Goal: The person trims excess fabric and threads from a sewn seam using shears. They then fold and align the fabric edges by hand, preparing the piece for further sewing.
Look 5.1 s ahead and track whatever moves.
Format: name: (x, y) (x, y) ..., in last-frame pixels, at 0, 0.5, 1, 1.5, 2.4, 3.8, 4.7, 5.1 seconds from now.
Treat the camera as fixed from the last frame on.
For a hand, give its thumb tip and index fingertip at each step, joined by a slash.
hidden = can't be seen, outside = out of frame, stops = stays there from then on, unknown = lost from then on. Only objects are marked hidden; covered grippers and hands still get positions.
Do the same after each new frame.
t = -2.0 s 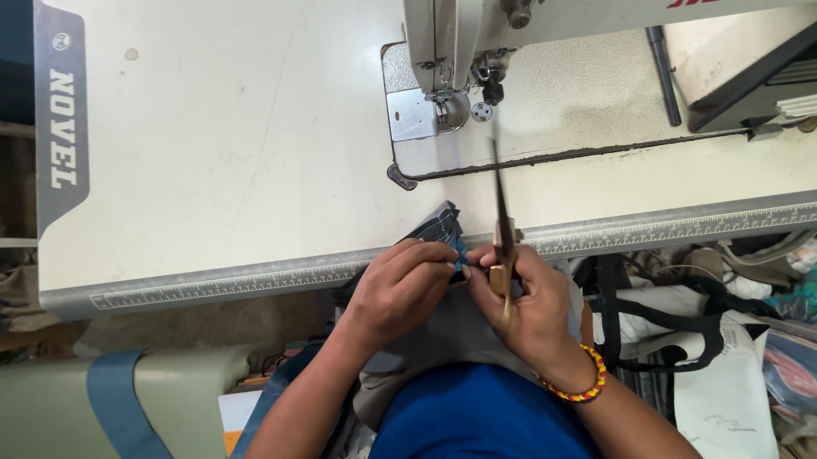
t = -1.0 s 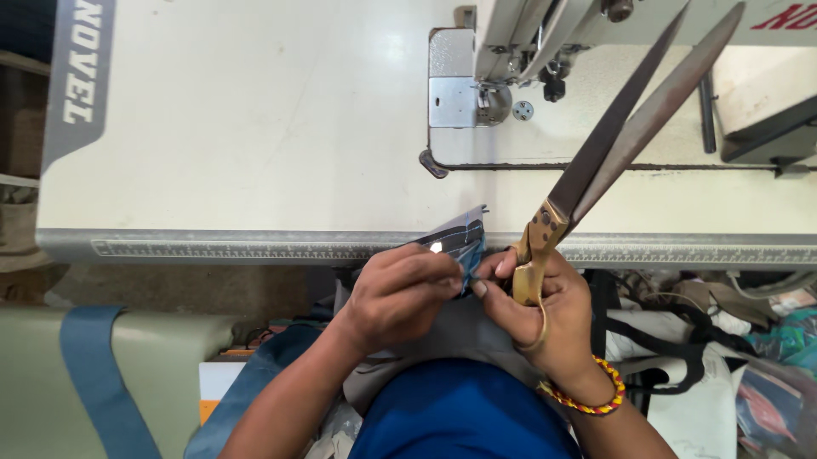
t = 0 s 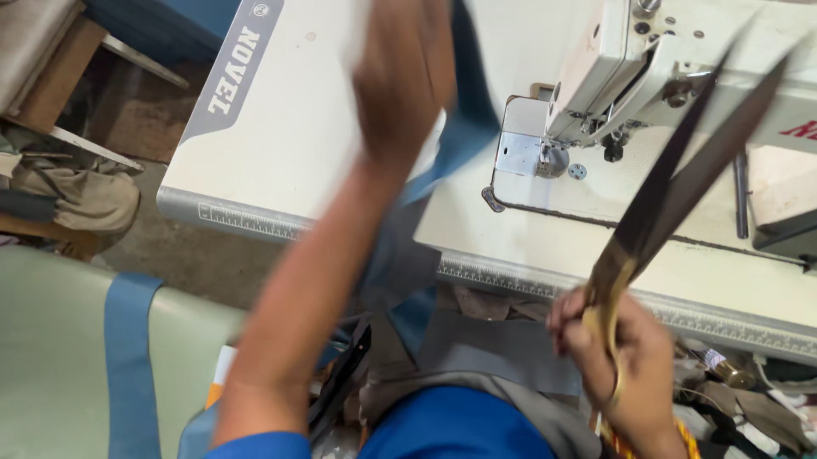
large brass-handled shears: (618, 261) (519, 360) (508, 373) (547, 372) (536, 191) (539, 375) (532, 388) (524, 386)
grey and blue zippered fabric piece: (428, 172) (481, 203) (489, 196) (487, 198) (483, 183) (478, 191) stops
left hand: outside (489, 196)/(484, 201) (488, 209)/(486, 212) (489, 210)/(485, 214) (489, 215)/(492, 208) (497, 216)/(502, 208) (505, 222)/(500, 219) (505, 220)/(498, 219)
right hand: (571, 329)/(570, 317) (525, 405)/(518, 429) (507, 408)/(513, 432) (528, 402)/(523, 410) (509, 217)/(528, 216) (526, 405)/(533, 423) (522, 421)/(531, 429) (512, 420)/(517, 431)

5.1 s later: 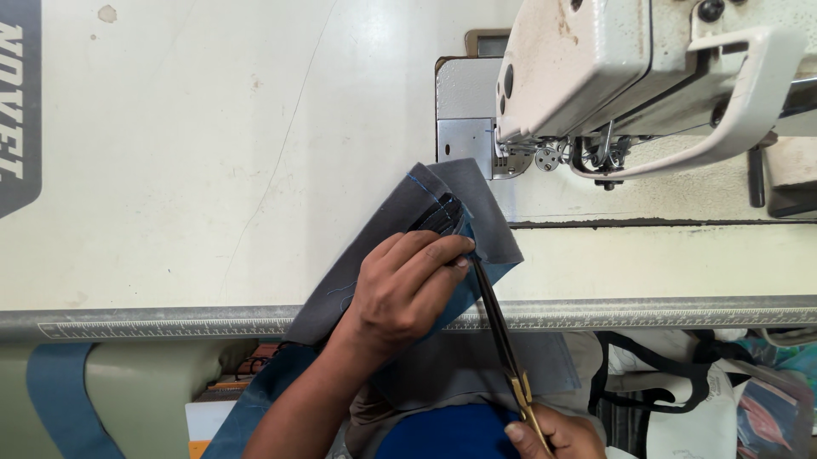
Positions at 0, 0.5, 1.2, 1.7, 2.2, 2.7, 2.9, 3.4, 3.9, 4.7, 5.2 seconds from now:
large brass-handled shears: (517, 380) (523, 379) (530, 255) (543, 250) (522, 388) (518, 376) (522, 380) (523, 379) (545, 381) (654, 144) (661, 158)
grey and blue zippered fabric piece: (428, 229) (429, 230) (425, 232) (424, 227) (426, 232) (427, 233) (426, 236) (423, 236) (425, 232) (392, 252) (382, 278)
left hand: (464, 264)/(455, 265) (464, 269)/(453, 274) (468, 288)/(457, 285) (456, 272)/(442, 275) (457, 268)/(445, 276) (459, 273)/(451, 278) (459, 273)/(453, 276) (462, 275)/(455, 276) (452, 265)/(450, 265) (444, 271)/(447, 262) (451, 285)/(454, 279)
right hand: (512, 422)/(518, 429) (514, 423)/(523, 417) (493, 290)/(512, 281) (501, 281)/(523, 271) (517, 427)/(524, 436) (520, 415)/(520, 417) (522, 420)/(528, 434) (522, 418)/(532, 440) (548, 422)/(549, 413) (622, 193)/(675, 199) (543, 269)/(551, 246)

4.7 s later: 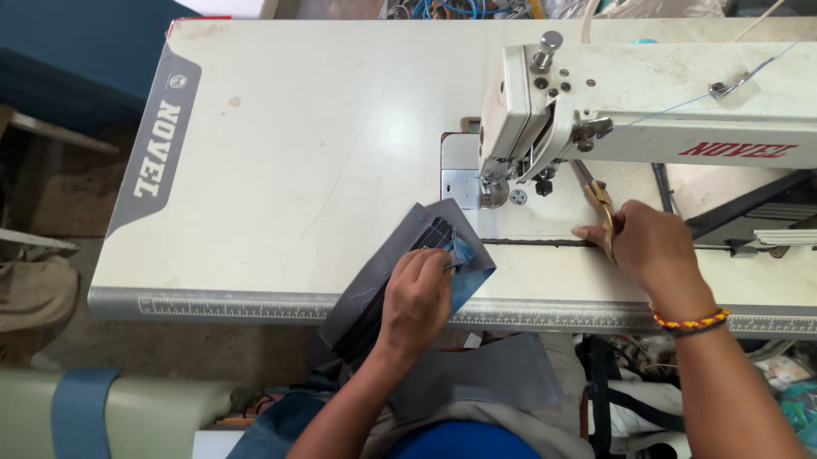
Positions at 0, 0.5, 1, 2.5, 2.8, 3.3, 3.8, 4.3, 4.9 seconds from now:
grey and blue zippered fabric piece: (408, 252) (400, 275) (403, 288) (426, 349) (433, 355) (434, 355) (411, 377) (410, 373) (413, 355)
left hand: (446, 270)/(448, 259) (451, 283)/(453, 277) (471, 326)/(446, 297) (452, 346)/(444, 345) (463, 357)/(454, 350) (444, 338)/(431, 345) (408, 348)/(403, 364) (410, 348)/(414, 362) (406, 335)/(406, 349)
right hand: (580, 229)/(622, 236) (518, 268)/(522, 252) (480, 273)/(485, 258) (473, 360)/(481, 347) (482, 355)/(478, 346) (468, 351)/(460, 337) (424, 385)/(427, 383) (427, 373)/(425, 376) (430, 359)/(428, 364)

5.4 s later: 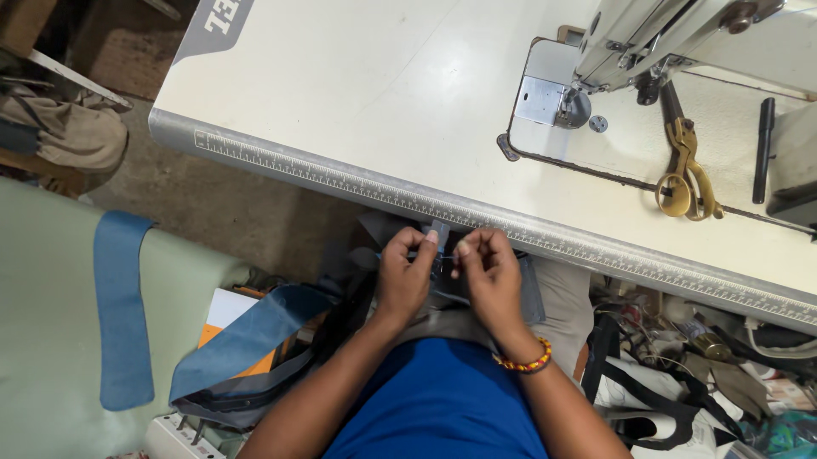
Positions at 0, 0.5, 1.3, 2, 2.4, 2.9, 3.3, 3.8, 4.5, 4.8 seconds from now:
large brass-handled shears: (682, 136) (682, 136) (682, 136) (682, 136) (679, 133) (679, 207) (540, 359) (515, 341) (689, 236) (701, 182)
grey and blue zippered fabric piece: (440, 261) (437, 260) (424, 261) (484, 262) (480, 238) (471, 231) (474, 234) (475, 236) (477, 260) (483, 255)
left hand: (433, 235)/(429, 255) (432, 237)/(428, 257) (423, 237)/(422, 252) (478, 244)/(481, 232) (474, 213)/(472, 212) (469, 210)/(468, 209) (469, 212)/(469, 208) (465, 220)/(469, 218) (473, 262)/(472, 235) (474, 275)/(476, 239)
right hand: (460, 241)/(461, 237) (454, 258)/(450, 266) (440, 262)/(435, 269) (499, 239)/(504, 233) (673, 179)/(691, 173) (704, 243)/(681, 259) (581, 404)/(544, 413) (538, 377)/(525, 402) (663, 274)/(690, 304) (670, 231)/(723, 249)

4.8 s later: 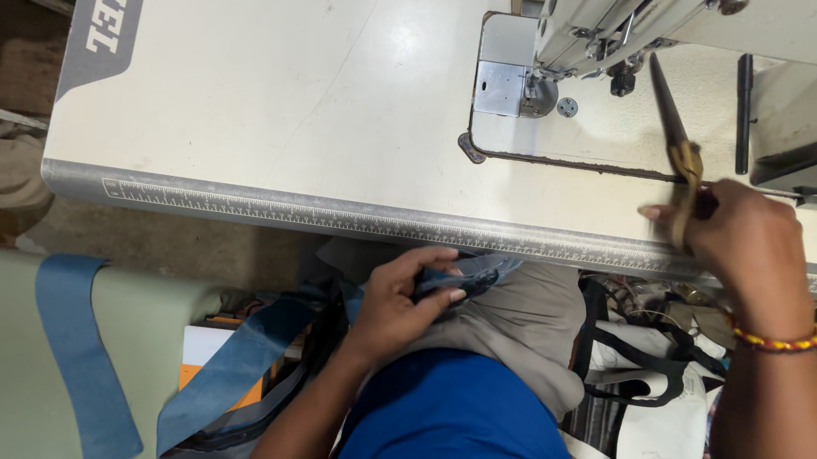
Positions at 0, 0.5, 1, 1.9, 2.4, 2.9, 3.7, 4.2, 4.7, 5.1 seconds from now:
grey and blue zippered fabric piece: (462, 274) (449, 296) (462, 340) (456, 343) (469, 340) (469, 331) (466, 323) (461, 323) (451, 308) (417, 282)
left hand: (456, 297)/(453, 257) (499, 351)/(499, 347) (483, 379)/(493, 287) (465, 377)/(470, 368) (476, 361)/(486, 319) (485, 354)/(502, 315) (473, 329)/(470, 290) (455, 320)/(456, 289) (464, 300)/(463, 278) (403, 243)/(401, 234)
right hand: (654, 213)/(710, 226) (511, 327)/(502, 316) (522, 361)/(517, 344) (504, 350)/(496, 340) (506, 370)/(510, 353) (511, 365)/(507, 336) (513, 324)/(513, 317) (526, 334)/(524, 342) (501, 354)/(491, 350) (524, 403)/(518, 405)

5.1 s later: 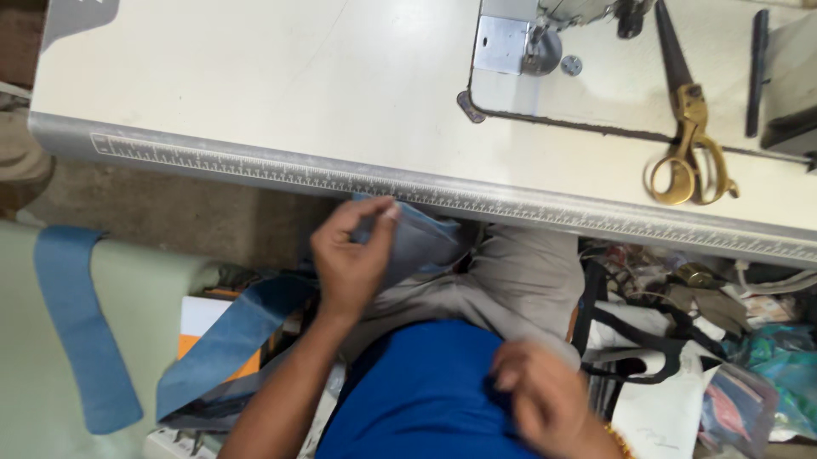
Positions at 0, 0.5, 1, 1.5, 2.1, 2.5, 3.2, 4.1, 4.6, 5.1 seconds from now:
grey and blue zippered fabric piece: (411, 242) (426, 269) (424, 325) (428, 321) (429, 325) (432, 333) (434, 338) (391, 314) (424, 311) (425, 264)
left hand: (398, 202)/(396, 193) (434, 279)/(416, 211) (424, 348)/(400, 355) (428, 370)/(416, 361) (416, 360)/(404, 355) (416, 362)/(403, 357) (415, 369)/(403, 357) (384, 320)/(382, 301) (430, 298)/(421, 282) (452, 308)/(423, 281)
right hand: (517, 366)/(511, 367) (459, 283)/(469, 266) (448, 349)/(457, 342) (458, 360)/(447, 335) (489, 342)/(480, 311) (459, 343)/(451, 330) (469, 333)/(475, 346) (502, 328)/(519, 301) (465, 316)/(470, 293) (464, 302)/(479, 277)

